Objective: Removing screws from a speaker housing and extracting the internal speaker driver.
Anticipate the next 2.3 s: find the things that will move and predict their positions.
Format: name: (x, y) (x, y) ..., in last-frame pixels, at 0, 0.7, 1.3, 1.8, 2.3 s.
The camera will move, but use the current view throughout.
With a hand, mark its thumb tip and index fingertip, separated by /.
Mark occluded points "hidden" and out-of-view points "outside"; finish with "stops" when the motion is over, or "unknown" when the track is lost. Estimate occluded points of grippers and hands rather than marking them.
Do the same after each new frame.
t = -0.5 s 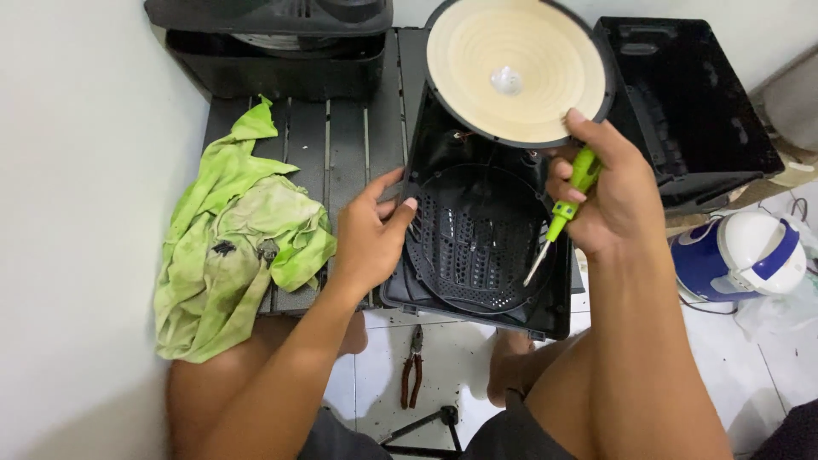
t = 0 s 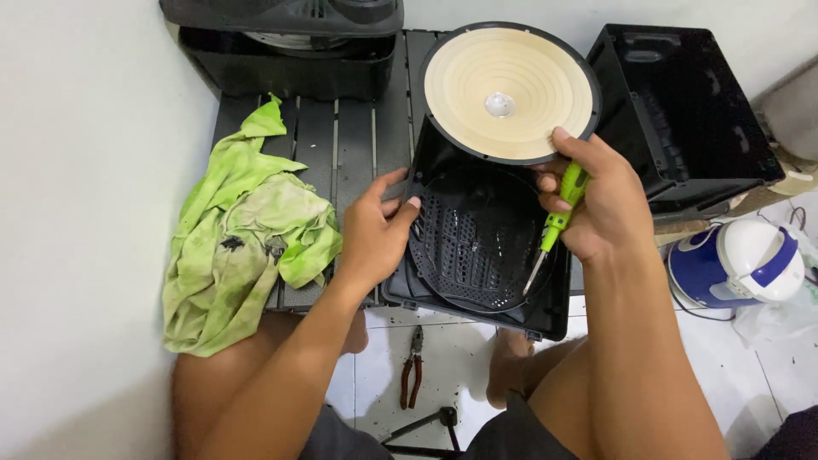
cream-coned speaker driver: (506, 96) (513, 96) (523, 70) (453, 141) (518, 185)
green-handled screwdriver: (556, 221) (564, 223) (558, 235) (530, 249) hidden
black speaker panel with grille: (481, 194) (485, 197) (422, 106) (396, 39) (486, 74)
left hand: (416, 203)/(403, 172) (424, 192)/(413, 187) (382, 135)/(369, 109) (393, 149)/(359, 113) (497, 194)/(445, 162)
right hand: (561, 127)/(558, 132) (571, 133)/(572, 146) (606, 124)/(564, 134) (519, 170)/(519, 162) (528, 157)/(501, 177)

